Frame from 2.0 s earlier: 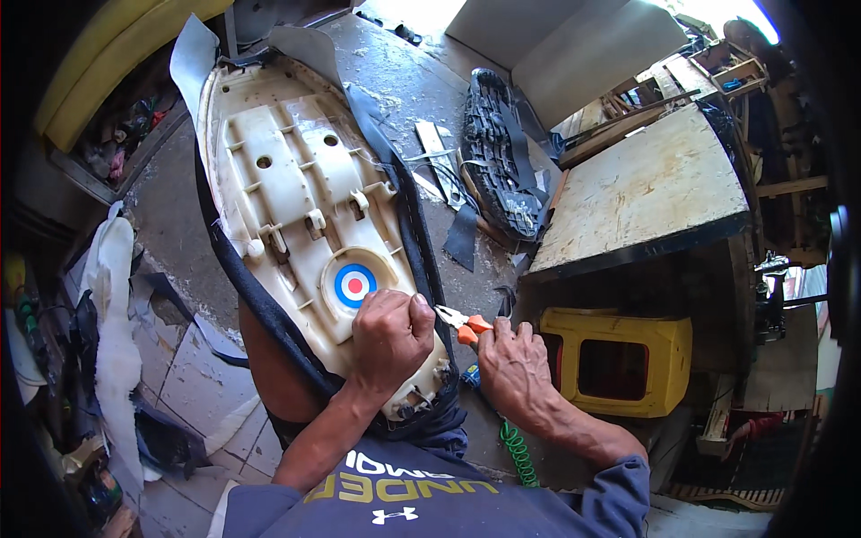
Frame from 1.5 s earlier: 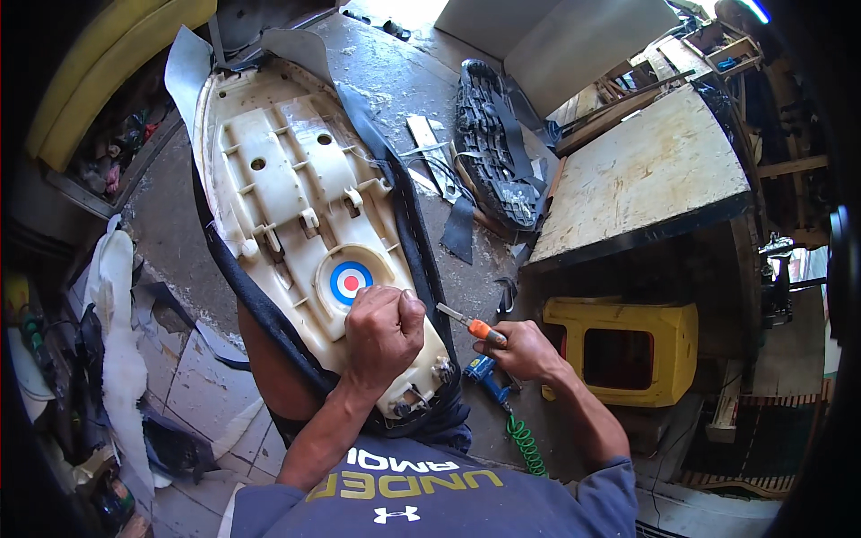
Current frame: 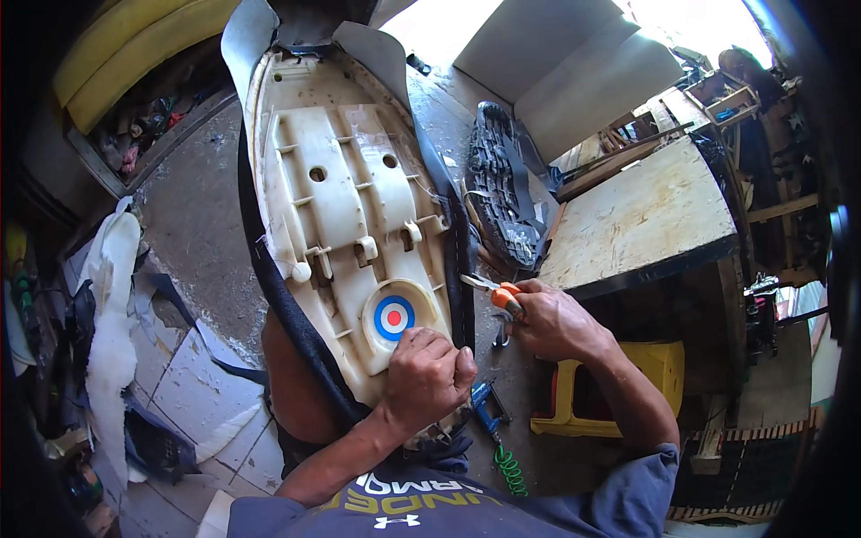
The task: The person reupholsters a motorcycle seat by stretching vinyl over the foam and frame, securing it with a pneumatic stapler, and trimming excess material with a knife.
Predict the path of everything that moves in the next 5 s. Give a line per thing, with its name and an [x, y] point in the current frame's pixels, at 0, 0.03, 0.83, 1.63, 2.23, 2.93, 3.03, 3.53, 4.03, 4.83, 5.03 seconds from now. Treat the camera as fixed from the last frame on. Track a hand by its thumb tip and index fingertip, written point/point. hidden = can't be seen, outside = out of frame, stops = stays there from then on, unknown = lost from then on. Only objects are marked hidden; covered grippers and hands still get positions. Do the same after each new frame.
motorcycle seat with black vinyl cover: [361, 235] [359, 235] [360, 236] [364, 236] [356, 252] [355, 303] [369, 312] [391, 329] [375, 323] [371, 336] [370, 336]
orange-handled pliers: [499, 293] [499, 292] [502, 293] [521, 307] [488, 354] stops
left hand: [462, 351]/[451, 360] [463, 352]/[452, 361] [469, 360]/[453, 368] [468, 356]/[452, 368] [399, 370]/[409, 344] [316, 406]/[330, 394] [337, 401]/[347, 390] [376, 394]/[385, 371] [382, 381]/[376, 349] [373, 409]/[389, 386] [379, 392]/[397, 373]
right hand: [511, 327]/[511, 303] [512, 326]/[511, 301] [538, 325]/[516, 299] [525, 334]/[519, 318] [466, 367]/[457, 359] [491, 321]/[481, 316] [512, 307]/[504, 300] [416, 395]/[419, 383] [415, 394]/[410, 373] [414, 397]/[419, 388] [420, 386]/[423, 377]

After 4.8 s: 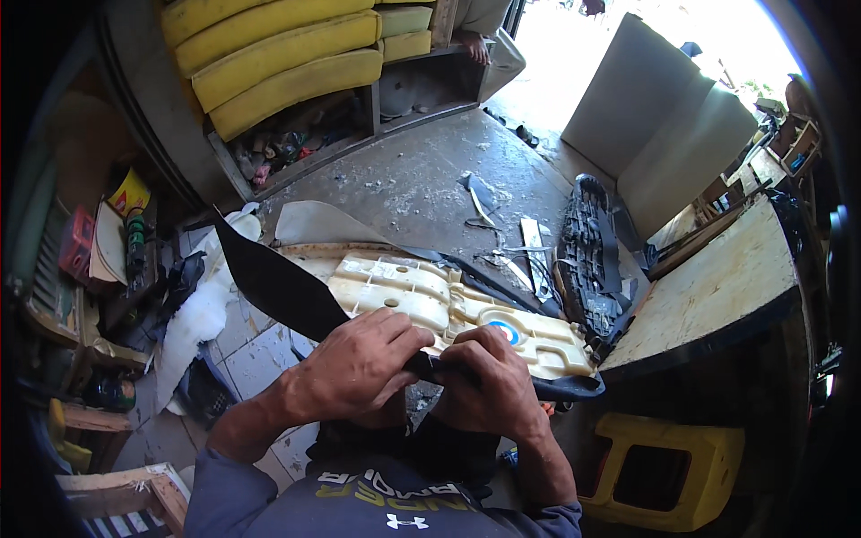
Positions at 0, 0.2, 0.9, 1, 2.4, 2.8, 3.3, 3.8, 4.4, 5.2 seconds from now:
motorcycle seat with black vinyl cover: [424, 309] [423, 310] [419, 309] [419, 309] [391, 293] [394, 294] [393, 301] [401, 305] [404, 306] [423, 295]
blue pneumatic stapler with green hose: [511, 460] [511, 460] hidden hidden [522, 468] [535, 441] [493, 431] [484, 411] [521, 454] [523, 471]
left hand: [409, 371]/[425, 346] [419, 358]/[434, 335] [415, 336]/[413, 327] [415, 340]/[413, 328] [416, 395]/[415, 377] [417, 391]/[417, 375] [418, 391]/[417, 379] [416, 397]/[418, 383] [414, 402]/[426, 395] [455, 388]/[459, 356]
right hand: [445, 375]/[449, 361] [453, 369]/[456, 355] [445, 341]/[447, 325] [440, 344]/[443, 331] [511, 477]/[535, 463] [523, 447]/[521, 449] [475, 433]/[465, 419] [466, 410]/[458, 417] [498, 452]/[497, 440] [517, 473]/[531, 467]

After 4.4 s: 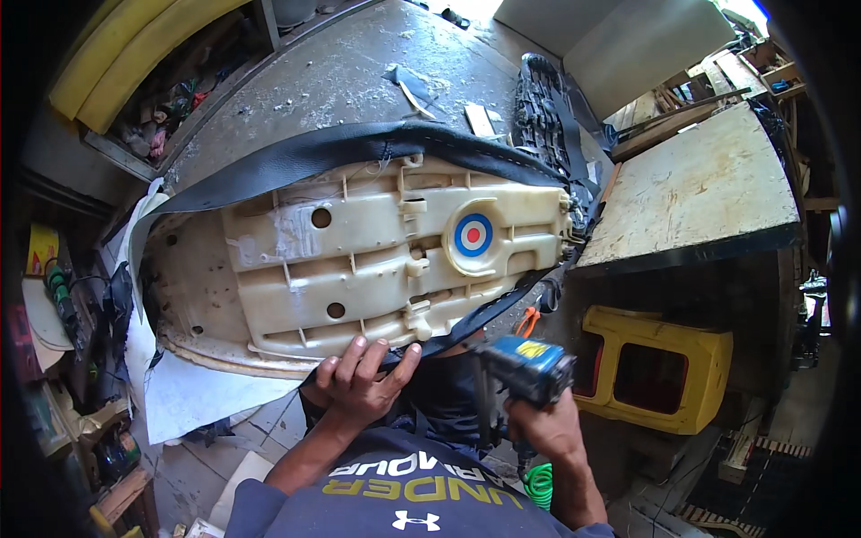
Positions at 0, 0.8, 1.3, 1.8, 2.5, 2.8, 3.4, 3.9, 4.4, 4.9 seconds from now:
motorcycle seat with black vinyl cover: [358, 252] [380, 237] [436, 249] [428, 240] [371, 254] [346, 262] [342, 275] [341, 274] [335, 285] [333, 282]
blue pneumatic stapler with green hose: [523, 377] [518, 373] hidden hidden [507, 377] [529, 358] [505, 334] [511, 333] [500, 339] [500, 340]
left hand: [402, 363]/[414, 354] [447, 341]/[445, 306] [463, 336]/[477, 299] [466, 340]/[469, 315] [437, 356]/[435, 338] [423, 353]/[427, 329] [421, 355]/[423, 330] [421, 352]/[424, 327] stops
right hand: [511, 401]/[506, 386] [514, 382]/[526, 373] [477, 328]/[501, 297] [470, 314]/[486, 310] [497, 389]/[521, 375] [518, 369]/[523, 371] [502, 352]/[498, 343] [500, 357]/[498, 352] [492, 358]/[489, 345] [492, 361]/[490, 356]

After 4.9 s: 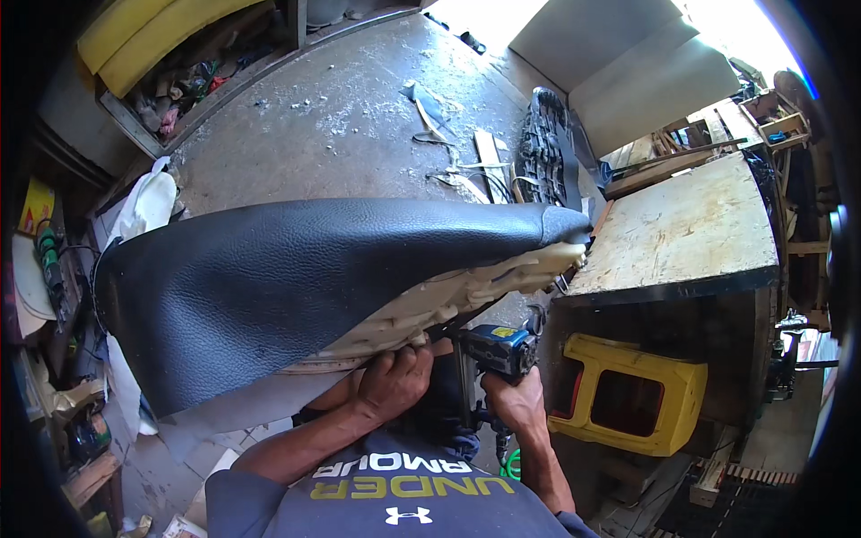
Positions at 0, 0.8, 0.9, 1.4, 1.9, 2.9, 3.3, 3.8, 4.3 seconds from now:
motorcycle seat with black vinyl cover: [339, 286] [344, 266] [343, 252] [349, 261] [349, 260] [359, 256] [356, 268] stops
blue pneumatic stapler with green hose: [496, 356] [470, 356] [474, 352] [475, 357] [480, 359] [516, 370] [505, 358] [507, 346] [507, 340]
left hand: [418, 360]/[419, 336] [399, 368]/[401, 352] [400, 365]/[400, 348] [403, 369]/[402, 354] [409, 366]/[402, 352] [412, 361]/[413, 345] [406, 370]/[413, 356] stops
right hand: [488, 375]/[485, 371] [466, 371]/[463, 355] [462, 368]/[459, 354] [468, 380]/[460, 362] [472, 381]/[468, 366] [499, 387]/[498, 372] [496, 374]/[496, 358] [499, 363]/[497, 347] [500, 354]/[495, 334]

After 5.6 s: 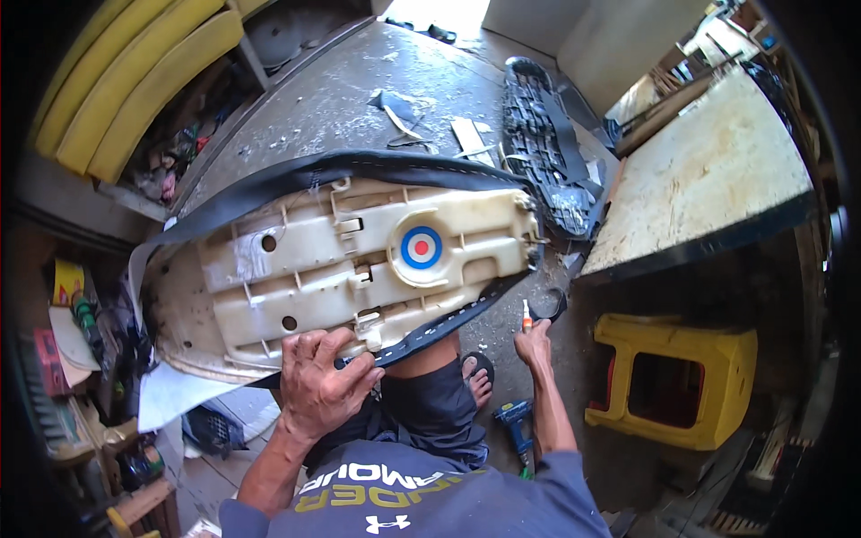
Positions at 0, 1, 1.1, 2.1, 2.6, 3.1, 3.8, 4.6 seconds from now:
orange-handled pliers: [527, 323] [490, 335] [490, 333] [530, 330] [515, 376] [499, 377] [497, 337] [531, 376]
left hand: [376, 378]/[366, 365] [378, 383]/[366, 367] [379, 384]/[367, 368] [387, 385]/[365, 354] [388, 380]/[367, 353] stops
right hand: [522, 334]/[542, 325] [515, 347]/[506, 336] [515, 352]/[505, 340] [530, 361]/[514, 352] [518, 408]/[499, 383] [513, 404]/[503, 377] [521, 350]/[506, 341] [513, 421]/[542, 404]

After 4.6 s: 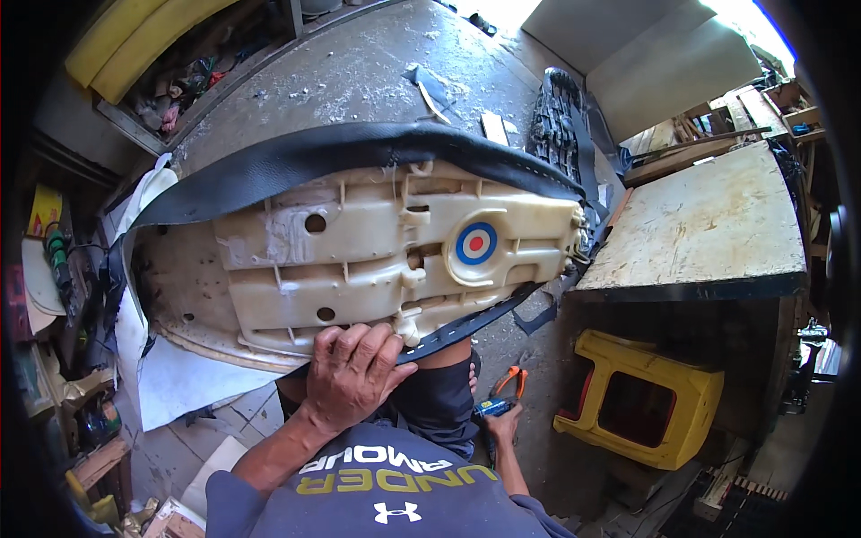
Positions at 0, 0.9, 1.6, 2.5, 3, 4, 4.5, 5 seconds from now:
motorcycle seat with black vinyl cover: [361, 247] [354, 267] [352, 266] [406, 264] [408, 138] [373, 238] [365, 259] [364, 253]
blue pneumatic stapler with green hose: [494, 410] [506, 354] [510, 339] hidden hidden hidden hidden hidden
left hand: [409, 370]/[394, 338] [408, 371]/[397, 354] [406, 365]/[397, 347] [413, 340]/[411, 304] [343, 117]/[346, 122] [328, 124]/[318, 109] [271, 166]/[272, 166] [276, 177]/[269, 178]
right hand: [485, 415]/[514, 403] [501, 371]/[502, 360] [507, 364]/[505, 367] [480, 310]/[488, 298] [466, 193]/[449, 173] [425, 270]/[442, 262] [445, 263]/[450, 256] [361, 212]/[382, 185]

